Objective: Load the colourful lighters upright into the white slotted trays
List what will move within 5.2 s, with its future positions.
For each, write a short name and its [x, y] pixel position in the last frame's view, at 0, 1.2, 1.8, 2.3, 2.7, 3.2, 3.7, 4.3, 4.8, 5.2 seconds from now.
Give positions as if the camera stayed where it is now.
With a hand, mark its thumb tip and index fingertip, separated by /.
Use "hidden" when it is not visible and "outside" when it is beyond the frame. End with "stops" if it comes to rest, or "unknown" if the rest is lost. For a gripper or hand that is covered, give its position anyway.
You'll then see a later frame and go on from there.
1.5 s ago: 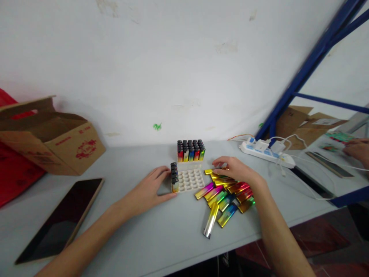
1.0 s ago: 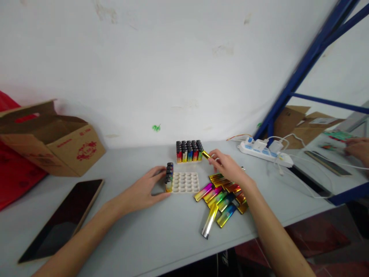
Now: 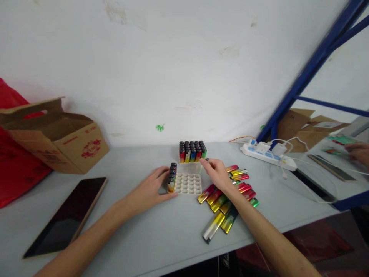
gold lighter: [206, 162] [182, 172] [180, 169] stops
silver and gold lighter: [213, 227] [213, 227] [213, 227] [210, 228] [208, 203] [200, 157] [200, 166] [188, 174] [181, 174] [180, 173]
right hand: [197, 156]/[209, 171] [180, 171]/[185, 175] [179, 175]/[179, 175] [210, 230]/[202, 223] [196, 206]/[201, 202] [189, 151]/[198, 163] [190, 164]/[201, 175] [180, 167]/[188, 177] [177, 175]/[182, 178] [219, 159]/[214, 159]

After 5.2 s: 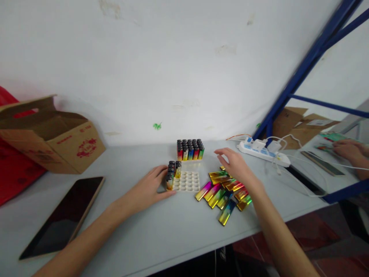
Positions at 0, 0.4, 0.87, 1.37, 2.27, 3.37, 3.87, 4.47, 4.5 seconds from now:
red and gold lighter: [224, 168] [228, 163] [200, 145] [186, 160] [191, 162] [178, 176] stops
green and gold lighter: [217, 174] [217, 174] [217, 174] [217, 174] [217, 174] [217, 174] [217, 174] [209, 158] [208, 156]
right hand: [216, 157]/[211, 157] [223, 164]/[222, 165] [198, 142]/[199, 143] [185, 149]/[186, 167] [183, 160]/[185, 166] [165, 180]/[178, 179] [204, 160]/[205, 165] [210, 158]/[214, 158] [211, 155]/[214, 155]

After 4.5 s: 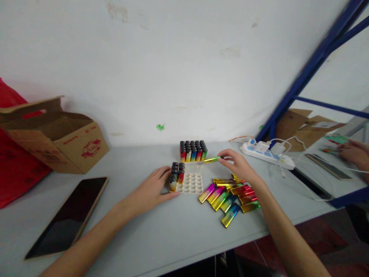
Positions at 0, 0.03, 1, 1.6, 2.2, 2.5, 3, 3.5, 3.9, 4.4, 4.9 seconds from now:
green and gold lighter: [213, 159] [213, 158] [199, 164] [182, 179] stops
magenta and gold lighter: [207, 193] [207, 193] [207, 193] [207, 193] [207, 193] [207, 193] [207, 193] [208, 157] [199, 159] [199, 167] [201, 167]
right hand: [214, 159]/[217, 159] [214, 156]/[217, 156] [186, 161]/[198, 172] [176, 180]/[178, 177] [174, 182]/[190, 184] [210, 175]/[210, 180] [208, 192]/[207, 191] [204, 150]/[203, 150] [190, 149]/[194, 162] [191, 156]/[198, 171] [192, 154]/[199, 171]

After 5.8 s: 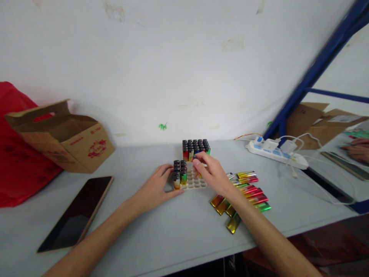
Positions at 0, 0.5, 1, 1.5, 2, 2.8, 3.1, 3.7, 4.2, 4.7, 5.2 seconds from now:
magenta and gold lighter: [198, 166] [186, 180] [184, 178] [182, 183] stops
red and gold lighter: [246, 174] [246, 174] [246, 174] [246, 174] [245, 173] [233, 150] [200, 152] [200, 163] [194, 165] [192, 170] [190, 170]
right hand: [189, 159]/[193, 166] [177, 182]/[188, 181] [171, 188]/[189, 185] [238, 166]/[240, 170] [248, 181]/[248, 179] [228, 141]/[226, 143] [191, 141]/[200, 159] [187, 158]/[199, 171] [187, 158]/[193, 169] [186, 167]/[194, 173] [192, 173]/[191, 170]

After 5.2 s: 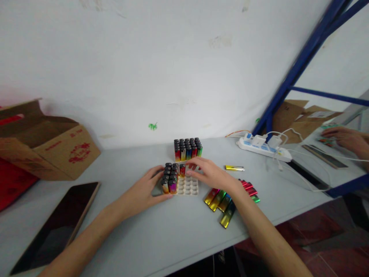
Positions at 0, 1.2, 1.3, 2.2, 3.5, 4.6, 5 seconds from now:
silver and gold lighter: [235, 168] [218, 134] [207, 141] [197, 158] [184, 174] stops
right hand: [185, 173]/[184, 170] [215, 113]/[213, 127] [203, 117]/[201, 131] [186, 157]/[199, 165] [175, 175]/[192, 180] [173, 177]/[189, 182] [199, 153]/[207, 164]

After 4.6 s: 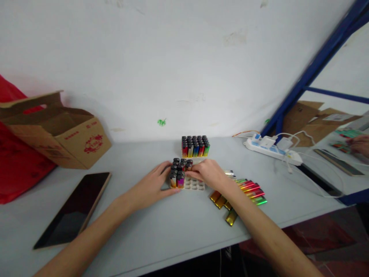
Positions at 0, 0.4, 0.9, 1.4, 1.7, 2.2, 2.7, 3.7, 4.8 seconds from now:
silver and gold lighter: [229, 172] [229, 172] [220, 169] [218, 152] [203, 157] [207, 160] [208, 161] [192, 170] [189, 173]
right hand: [179, 173]/[195, 179] [206, 150]/[213, 162] [224, 172]/[226, 171] [216, 143]/[216, 142] [194, 146]/[195, 150] [195, 161]/[207, 167] [195, 161]/[209, 167] [187, 166]/[196, 172] [225, 195]/[218, 178]

